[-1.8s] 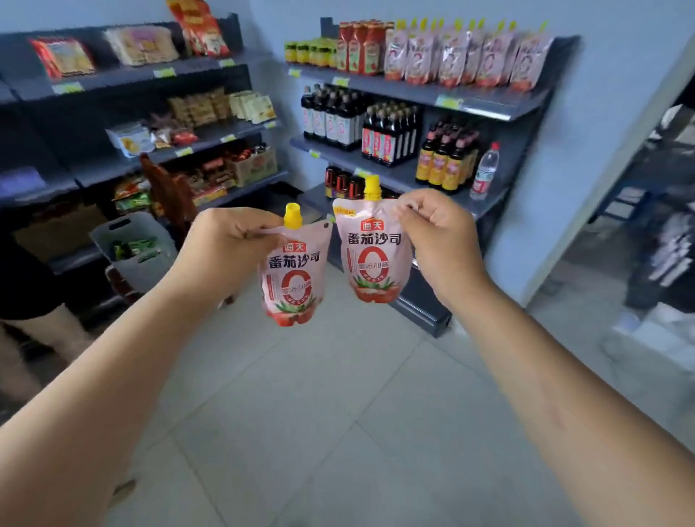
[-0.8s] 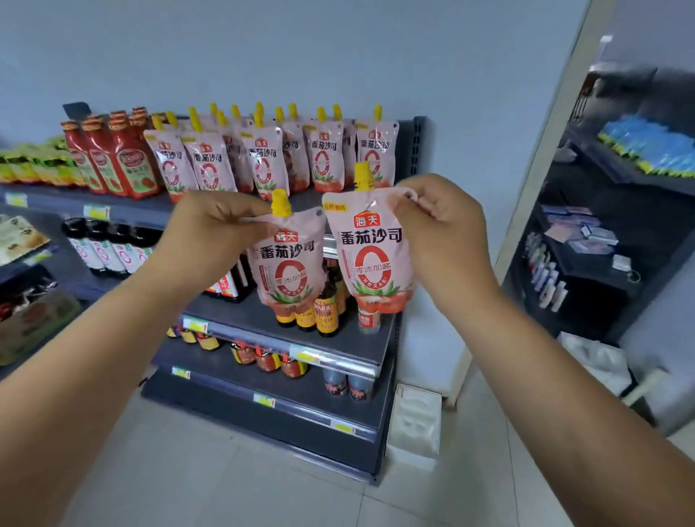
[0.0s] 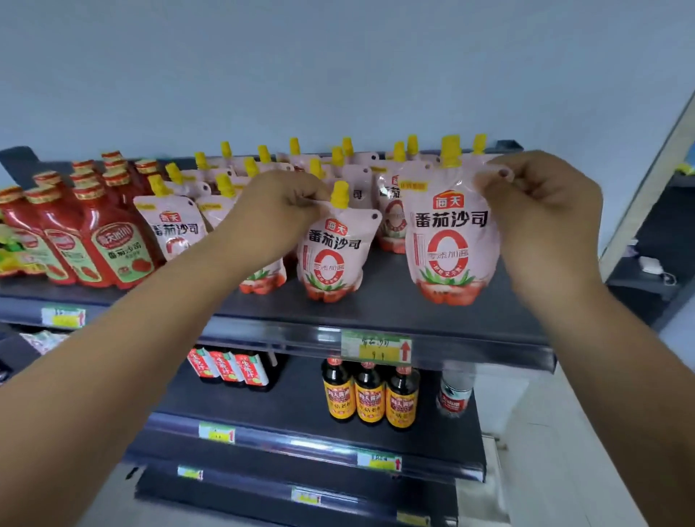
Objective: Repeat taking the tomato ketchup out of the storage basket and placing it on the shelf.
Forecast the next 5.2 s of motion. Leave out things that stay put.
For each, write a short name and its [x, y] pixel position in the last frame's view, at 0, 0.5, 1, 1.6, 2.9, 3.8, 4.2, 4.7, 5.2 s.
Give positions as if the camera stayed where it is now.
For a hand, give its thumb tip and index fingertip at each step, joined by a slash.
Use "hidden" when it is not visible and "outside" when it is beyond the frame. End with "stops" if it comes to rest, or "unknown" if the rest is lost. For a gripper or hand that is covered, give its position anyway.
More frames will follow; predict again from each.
pink ketchup pouch with yellow cap: [335, 252] [323, 245] [319, 244] [323, 243] hidden hidden hidden hidden hidden
pink ketchup pouch with yellow cap: [451, 230] [429, 213] [408, 220] [407, 223] hidden hidden hidden hidden hidden
left hand: [317, 210]/[322, 214] [298, 198]/[305, 205] [290, 198]/[294, 204] [311, 195]/[308, 203] outside unknown
right hand: [492, 176]/[478, 177] [459, 167]/[448, 166] [431, 180]/[422, 180] [424, 190]/[427, 185] outside unknown

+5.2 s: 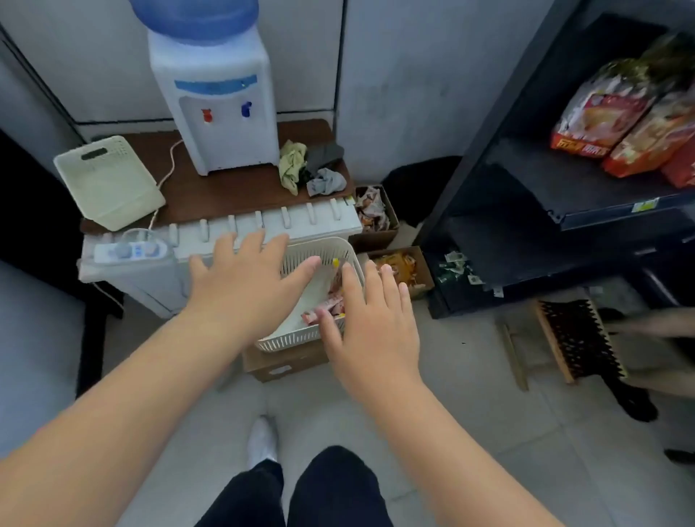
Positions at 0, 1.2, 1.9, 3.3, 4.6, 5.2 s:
pink ketchup pouch with yellow cap: [336, 279] [316, 263] [286, 277] [299, 224] hidden hidden
pink ketchup pouch with yellow cap: [319, 313] [319, 313] [306, 307] [345, 244] hidden hidden
left hand: [316, 254]/[287, 235] [311, 260]/[310, 265] [277, 277]/[278, 279] [292, 218]/[288, 218] unknown
right hand: [320, 307]/[350, 261] [331, 292]/[331, 292] [312, 287]/[307, 293] [358, 236]/[360, 229] unknown

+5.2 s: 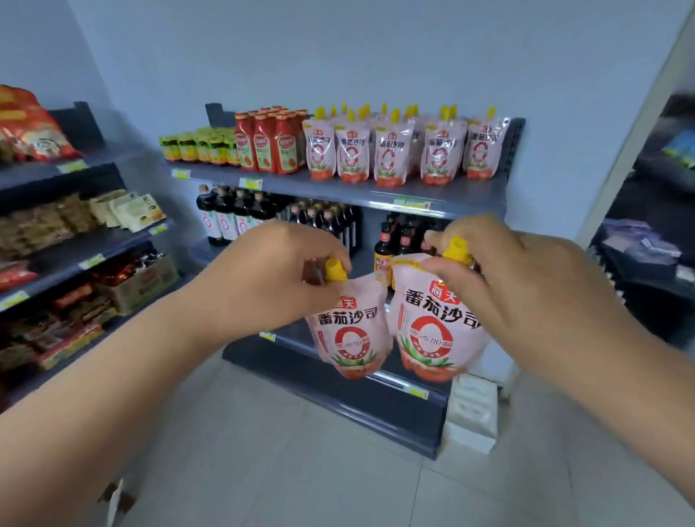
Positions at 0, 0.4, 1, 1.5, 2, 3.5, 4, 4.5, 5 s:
pink ketchup pouch with yellow cap: [351, 327] [385, 178] [435, 144] [436, 144] [432, 142] hidden hidden hidden hidden
pink ketchup pouch with yellow cap: [437, 318] [450, 185] [483, 156] [489, 152] [479, 154] hidden hidden hidden hidden
left hand: [336, 287]/[344, 281] [389, 150]/[392, 141] [438, 118]/[441, 116] [440, 121]/[446, 118] [437, 118]/[442, 118] outside unknown
right hand: [432, 261]/[457, 252] [448, 115]/[459, 130] [477, 96]/[490, 107] [490, 108]/[493, 113] [477, 112]/[479, 118] unknown

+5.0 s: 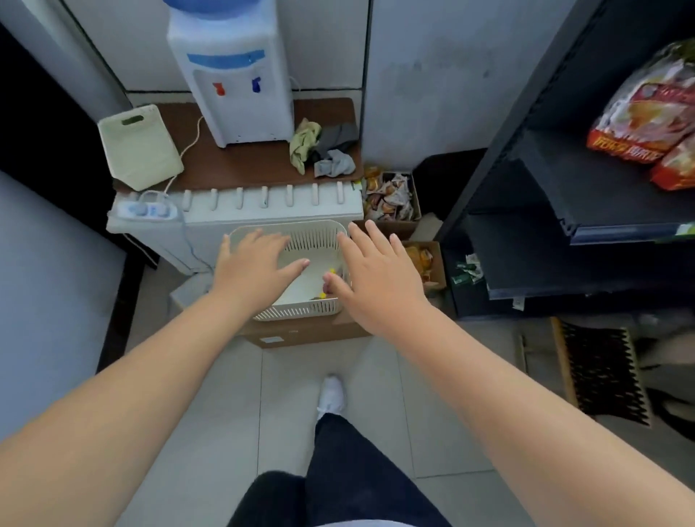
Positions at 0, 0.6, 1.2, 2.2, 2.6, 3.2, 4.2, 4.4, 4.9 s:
pink ketchup pouch with yellow cap: hidden [319, 292] [331, 295] [263, 171] [254, 54] outside hidden hidden hidden
pink ketchup pouch with yellow cap: hidden [322, 280] [333, 286] [294, 159] [315, 70] hidden hidden hidden hidden
left hand: [308, 258]/[289, 236] [316, 299]/[314, 287] [332, 297]/[323, 300] [249, 160]/[256, 156] [244, 10]/[268, 15] unknown
right hand: [327, 270]/[342, 227] [331, 281]/[321, 259] [338, 276]/[336, 276] [328, 165]/[311, 151] [362, 78]/[344, 41] unknown

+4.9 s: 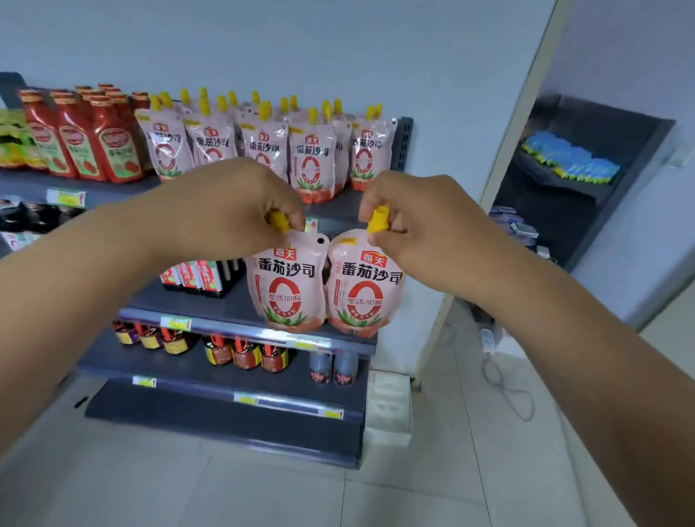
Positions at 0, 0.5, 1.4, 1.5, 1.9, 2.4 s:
pink ketchup pouch with yellow cap: [288, 280] [332, 172] [358, 146] [354, 140] [350, 134] [353, 130]
pink ketchup pouch with yellow cap: [364, 284] [376, 173] [384, 148] [374, 150] [360, 155] [359, 151]
left hand: [283, 238]/[303, 231] [333, 142]/[350, 139] [373, 122]/[370, 110] [376, 120]/[368, 111] [362, 121]/[362, 123] [366, 117]/[376, 115]
right hand: [377, 236]/[362, 221] [391, 143]/[378, 134] [395, 121]/[381, 112] [384, 123]/[371, 114] [368, 128]/[358, 116] [362, 125]/[356, 110]

